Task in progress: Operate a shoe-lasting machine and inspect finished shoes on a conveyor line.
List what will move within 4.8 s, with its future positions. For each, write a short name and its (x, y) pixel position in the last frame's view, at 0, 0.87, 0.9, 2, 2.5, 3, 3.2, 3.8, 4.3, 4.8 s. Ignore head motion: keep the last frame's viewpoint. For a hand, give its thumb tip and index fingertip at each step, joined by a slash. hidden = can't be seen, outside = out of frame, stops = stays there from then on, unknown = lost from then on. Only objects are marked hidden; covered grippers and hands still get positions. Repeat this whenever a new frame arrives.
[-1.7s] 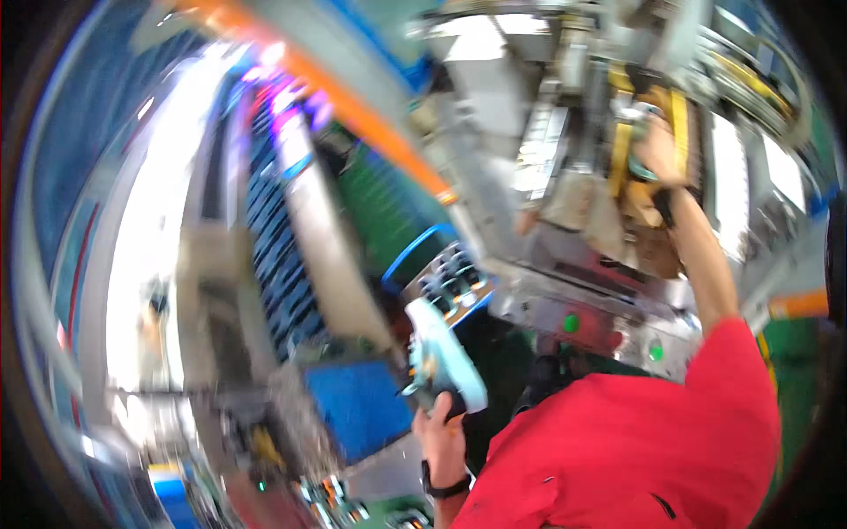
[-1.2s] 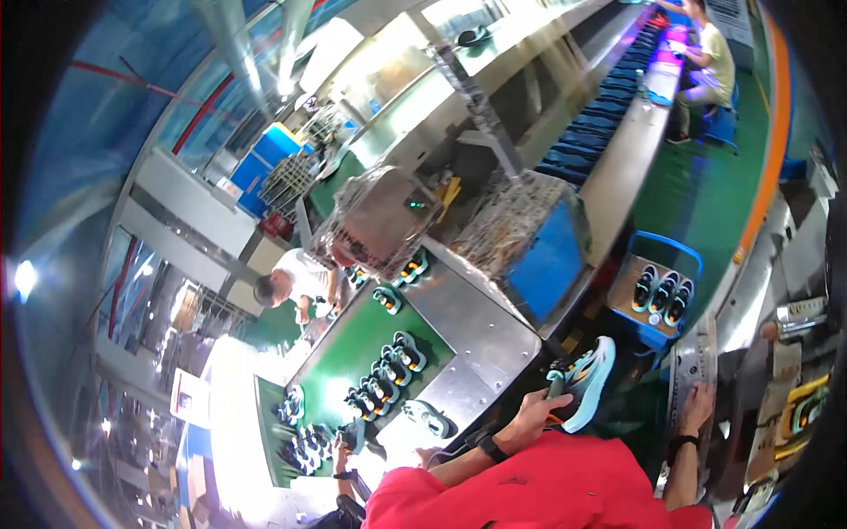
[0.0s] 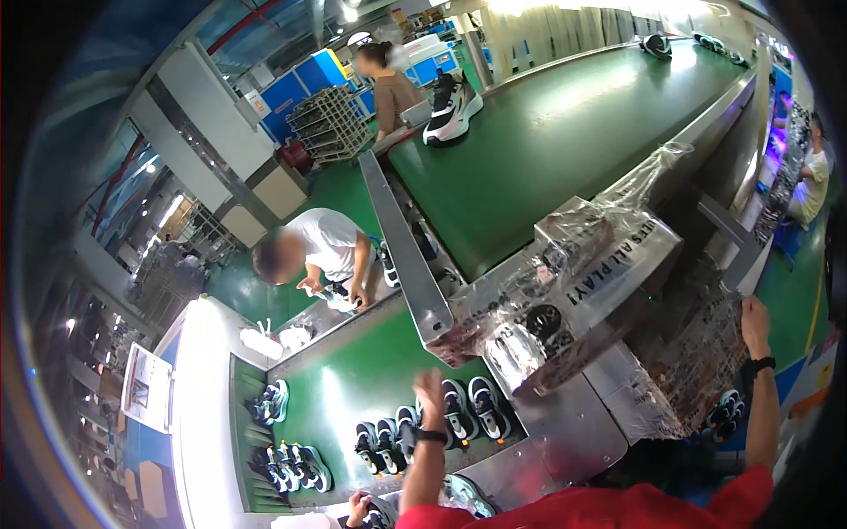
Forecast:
black and aqua sneaker: (451, 111) (449, 110) (454, 112) (710, 342) (713, 342) (763, 419) hidden hidden hidden hidden
left hand: (434, 365)/(433, 367) (462, 138)/(424, 124) (463, 141)/(428, 124) (684, 358)/(694, 309) (693, 356)/(684, 310) (765, 464)/(772, 440) unknown
right hand: (747, 299)/(748, 309) (745, 314)/(747, 313) (744, 312)/(746, 312) (740, 367)/(753, 308) (722, 347)/(729, 307) unknown

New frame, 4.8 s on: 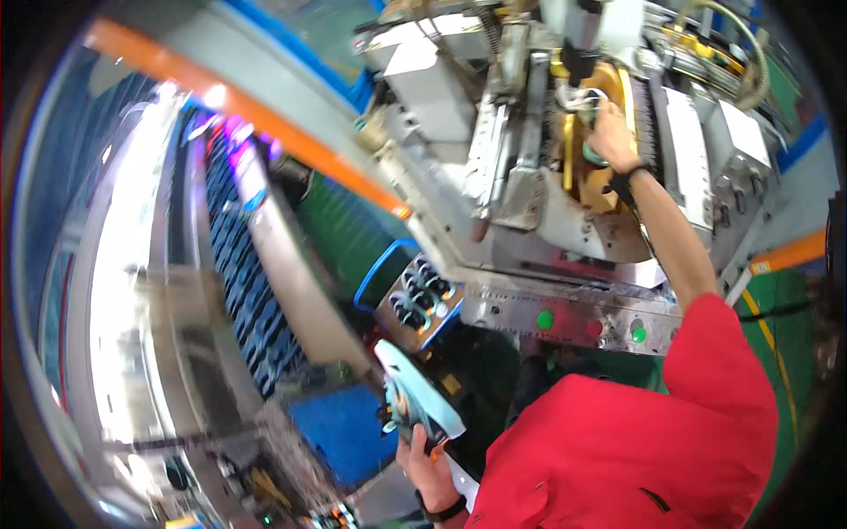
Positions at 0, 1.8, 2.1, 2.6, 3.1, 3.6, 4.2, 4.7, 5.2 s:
black and aqua sneaker: (416, 401) outside outside outside hidden hidden hidden hidden hidden
black and aqua sneaker: hidden hidden (203, 512) outside outside (684, 280) (743, 211) (602, 128) (590, 150)
black and aqua sneaker: hidden hidden hidden hidden hidden (691, 162) (598, 117) (493, 273) (435, 430)
left hand: (425, 428)/(414, 417) outside (372, 527)/outside (384, 509)/(388, 505) (313, 512)/(337, 468) (630, 265)/(610, 228) (599, 134)/(583, 126) (479, 338)/(470, 308) (460, 437)/(454, 427)
right hand: (593, 124)/(602, 104) outside (202, 511)/(186, 506) (175, 527)/(171, 520) (254, 469)/(241, 449) (676, 294)/(691, 252) (751, 210)/(761, 189) (605, 114)/(615, 105) (546, 245)/(543, 239)

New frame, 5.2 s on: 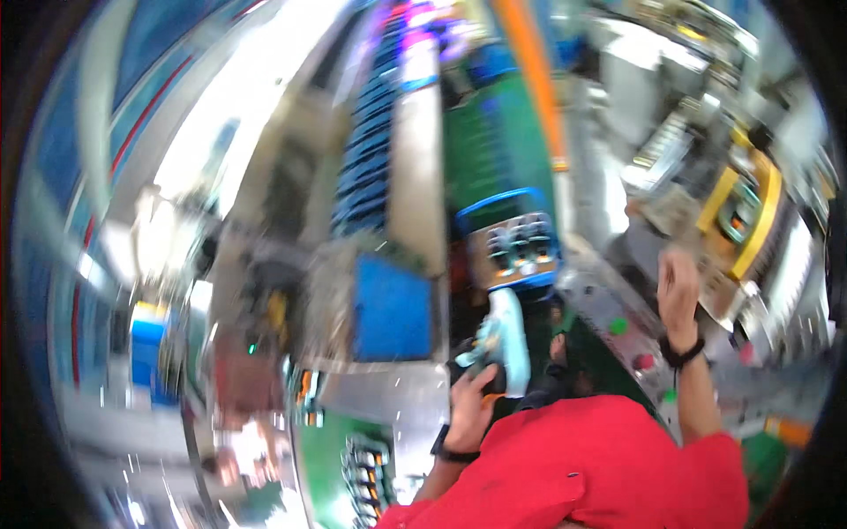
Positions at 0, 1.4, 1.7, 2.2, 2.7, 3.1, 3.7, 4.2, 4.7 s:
black and aqua sneaker: (500, 344) (354, 422) (351, 428) hidden hidden hidden hidden hidden (361, 436)
black and aqua sneaker: hidden hidden (175, 331) (276, 323) (665, 330) (787, 387) (814, 307) (744, 212) (747, 214)
black and aqua sneaker: hidden hidden hidden hidden hidden hidden (787, 216) (596, 227) (504, 347)
left hand: (496, 373)/(495, 361) (378, 417)/(368, 428) (369, 426)/(360, 440) (293, 346)/(336, 305) (629, 339)/(631, 287) (781, 299)/(768, 261) (760, 235)/(755, 231) (542, 277)/(538, 248) (510, 377)/(504, 359)
right hand: (669, 260)/(669, 253) (198, 327)/(183, 328) (170, 321)/(155, 309) (234, 268)/(250, 244) (652, 350)/(691, 310) (780, 406)/(795, 398) unknown

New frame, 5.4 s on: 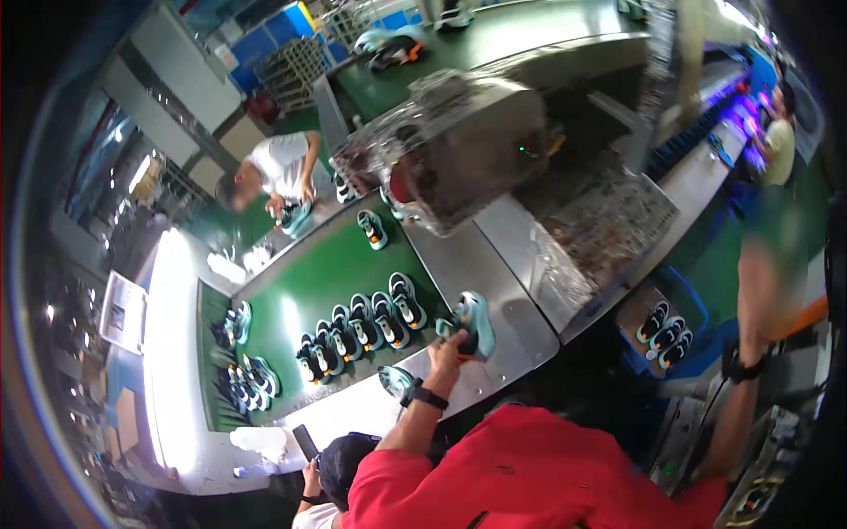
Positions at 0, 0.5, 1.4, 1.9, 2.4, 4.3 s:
black and aqua sneaker: (468, 327) (354, 264) (371, 230) hidden hidden hidden
black and aqua sneaker: (394, 52) (394, 52) (378, 62) (545, 21) (765, 413) hidden
left hand: (464, 332)/(463, 330) (358, 269)/(357, 275) (412, 261)/(394, 259) (510, 231)/(553, 210) (750, 414)/(758, 398) (643, 419)/(643, 413)
right hand: (747, 259)/(749, 249) (420, 27)/(406, 8) (395, 66)/(388, 42) outside (752, 440)/(770, 427) (709, 461)/(712, 459)

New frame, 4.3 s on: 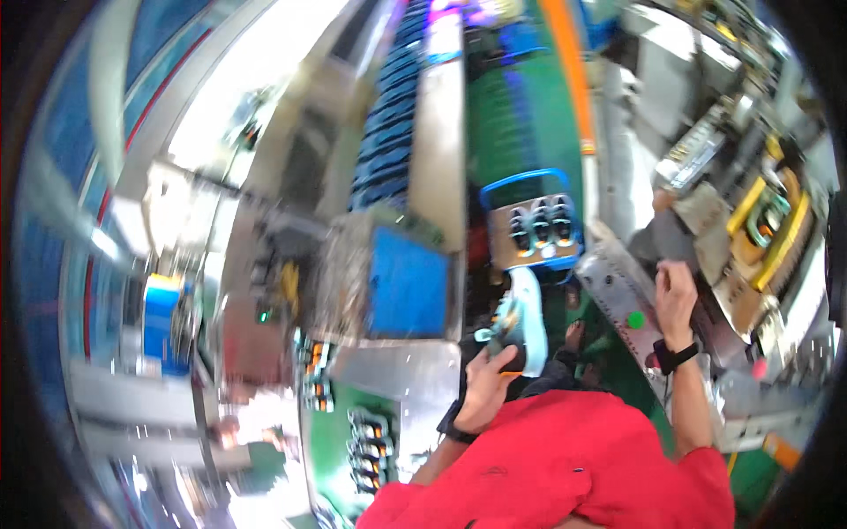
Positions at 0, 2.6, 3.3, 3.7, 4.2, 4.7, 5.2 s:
black and aqua sneaker: hidden hidden (814, 304) (780, 216) (768, 238) (564, 245) (506, 358)
black and aqua sneaker: hidden (158, 298) (737, 321) (784, 393) (814, 275) (766, 213) (768, 223)
left hand: (512, 350)/(516, 341) (362, 374)/(353, 347) (723, 310)/(718, 272) (770, 241)/(755, 197) (740, 246)/(740, 241) (513, 289)/(511, 272) (509, 369)/(512, 363)
right hand: (663, 272)/(664, 266) (176, 286)/(166, 264) (737, 350)/(759, 326) (779, 414)/(793, 410) unknown

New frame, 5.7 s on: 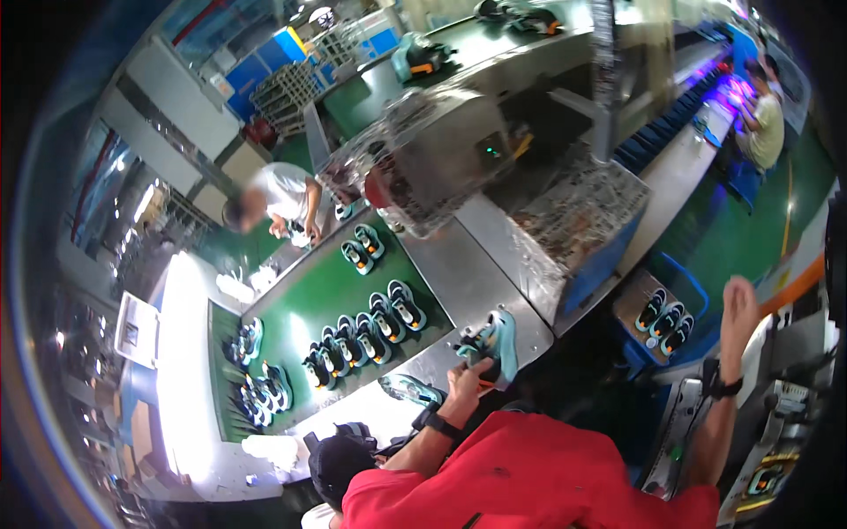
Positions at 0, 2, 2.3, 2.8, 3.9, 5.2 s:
black and aqua sneaker: hidden hidden hidden hidden (767, 392) (419, 312)
black and aqua sneaker: (423, 58) (672, 234) (739, 443) hidden (767, 469) hidden
left hand: (490, 359)/(488, 357) (665, 266)/(673, 233) (724, 459)/(744, 439) (751, 497)/(758, 476) (702, 385)/(707, 361) (429, 326)/(428, 323)
right hand: (731, 289)/(733, 281) (687, 252)/(752, 206) (729, 474)/(752, 471) unknown

